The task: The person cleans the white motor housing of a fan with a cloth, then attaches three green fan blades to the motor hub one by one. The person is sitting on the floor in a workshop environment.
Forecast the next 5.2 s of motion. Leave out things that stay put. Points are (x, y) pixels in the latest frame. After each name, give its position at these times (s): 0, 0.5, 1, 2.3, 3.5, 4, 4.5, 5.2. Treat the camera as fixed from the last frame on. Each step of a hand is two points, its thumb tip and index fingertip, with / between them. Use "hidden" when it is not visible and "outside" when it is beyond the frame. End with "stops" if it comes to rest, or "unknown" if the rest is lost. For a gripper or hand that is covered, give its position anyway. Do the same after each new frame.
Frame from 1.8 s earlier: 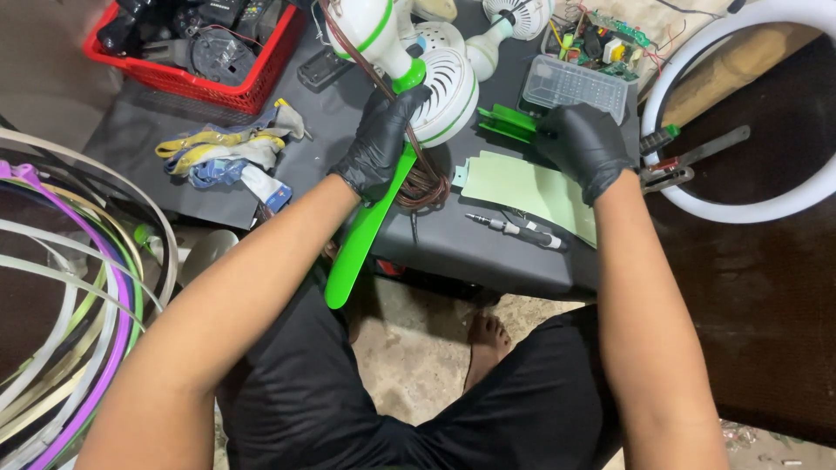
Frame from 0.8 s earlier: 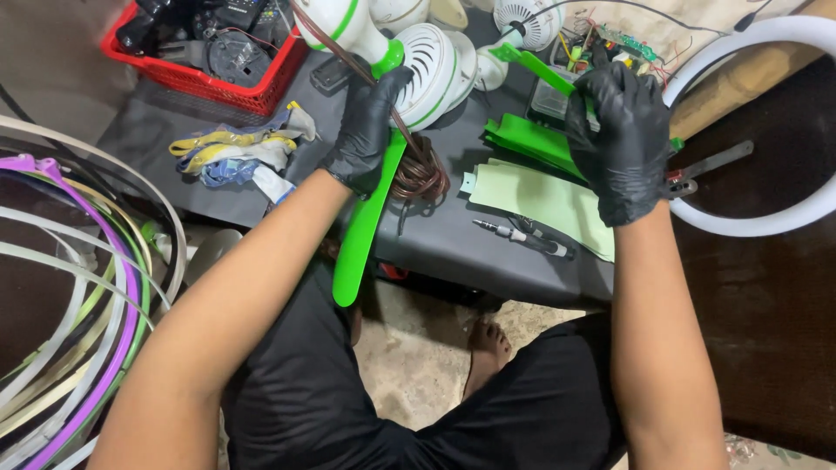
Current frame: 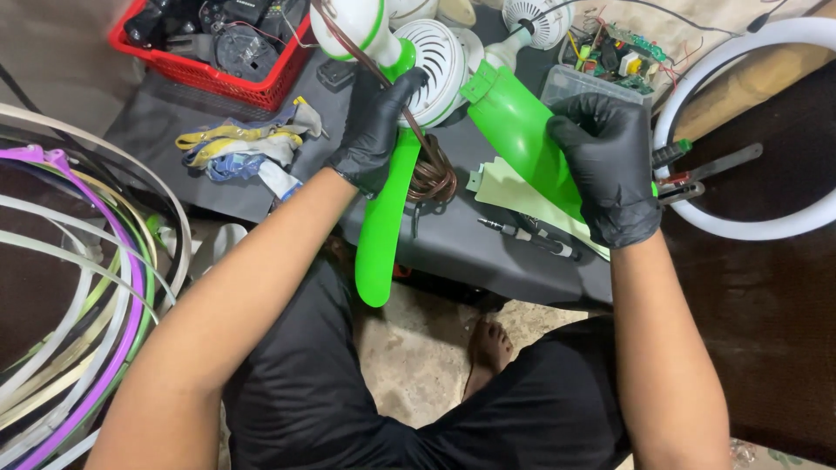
white and green fan motor: (411, 65) (410, 69) (407, 73) (411, 78) (425, 70) (424, 60) (449, 74) (506, 88)
green fan blade: (529, 141) (527, 150) (521, 157) (505, 155) (506, 139) (500, 150) (504, 202) (493, 239)
left hand: (419, 73)/(397, 36) (429, 87)/(405, 46) (423, 92)/(410, 65) (432, 116)/(392, 50) (419, 71)/(382, 12) (464, 117)/(409, 43) (487, 112)/(418, 4) (515, 138)/(479, 11)
right hand: (552, 124)/(548, 111) (547, 132)/(543, 122) (534, 136)/(534, 127) (480, 171)/(500, 106) (477, 148)/(507, 78) (463, 153)/(493, 104) (494, 117)/(509, 143) (531, 102)/(519, 82)

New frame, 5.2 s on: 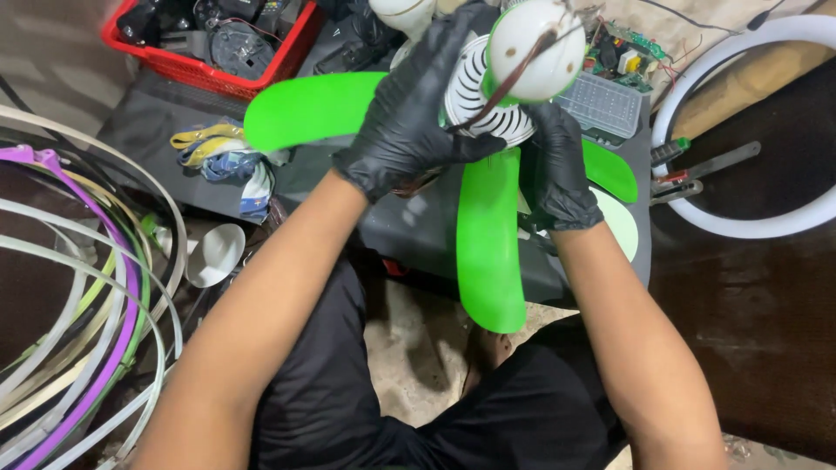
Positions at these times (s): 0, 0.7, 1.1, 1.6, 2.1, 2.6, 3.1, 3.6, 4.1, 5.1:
white and green fan motor: (503, 85) (503, 88) (481, 94) (463, 96) (463, 95) (431, 76) (406, 68) (402, 71) (405, 73) (443, 100)
green fan blade: (490, 238) (461, 237) (412, 219) (387, 221) (387, 221) (373, 214) (356, 215) (349, 218) (345, 220) (356, 235)
green fan blade: (601, 164) (601, 164) (601, 164) (568, 143) (563, 143) (539, 94) (544, 127) (535, 129) (534, 126) (510, 126)
left hand: (512, 136)/(475, 6) (448, 113)/(444, 143) (463, 86)/(472, 73) (428, 71)/(441, 75) (436, 73)/(452, 65) (401, 63)/(412, 48) (375, 62)/(383, 54) (366, 56)/(384, 66) (372, 59)/(386, 52) (414, 80)/(421, 78)
right hand: (528, 99)/(515, 78) (518, 90)/(506, 89) (505, 113)/(492, 94) (518, 141)/(520, 122) (528, 140)/(524, 129) (533, 110)/(533, 116) (493, 133)/(502, 151) (480, 145)/(490, 151) (477, 150)/(486, 146) (495, 162)/(512, 98)

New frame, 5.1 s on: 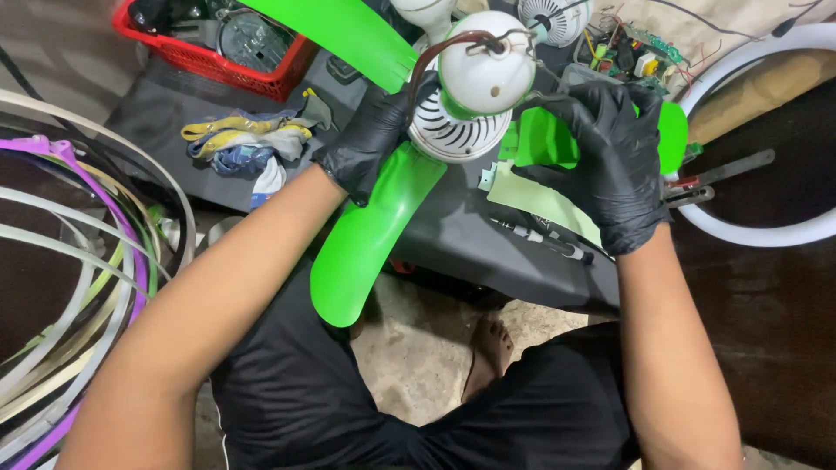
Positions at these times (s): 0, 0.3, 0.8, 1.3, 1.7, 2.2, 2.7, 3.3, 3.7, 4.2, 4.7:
white and green fan motor: (465, 102) (466, 98) (455, 99) (463, 104) (466, 102) (465, 77) (465, 65) (469, 56) (479, 64) (495, 106) (497, 104)
green fan blade: (371, 235) (375, 231) (367, 233) (367, 234) (371, 231) (372, 208) (361, 200) (360, 192) (365, 138) (368, 148) (346, 127)
green fan blade: (562, 138) (546, 159) (541, 161) (535, 163) (534, 158) (555, 138) (542, 138) (547, 136) (526, 193) (519, 240) (505, 233)
left hand: (437, 81)/(443, 78) (438, 82)/(433, 65) (431, 83)/(435, 70) (435, 87)/(437, 68) (432, 79)/(442, 72) (415, 56)/(441, 53) (437, 95)/(440, 34) (430, 79)/(430, 45) (432, 55)/(446, 30) (464, 81)/(476, 54) (367, 43)/(384, 84)
right hand: (515, 167)/(538, 103) (497, 166)/(539, 117) (510, 178)/(524, 105) (496, 178)/(525, 118) (493, 169)/(525, 102) (525, 156)/(557, 108) (505, 152)/(546, 125) (502, 150)/(558, 101) (520, 142)/(513, 117) (522, 137)/(526, 92) (518, 140)/(519, 104)

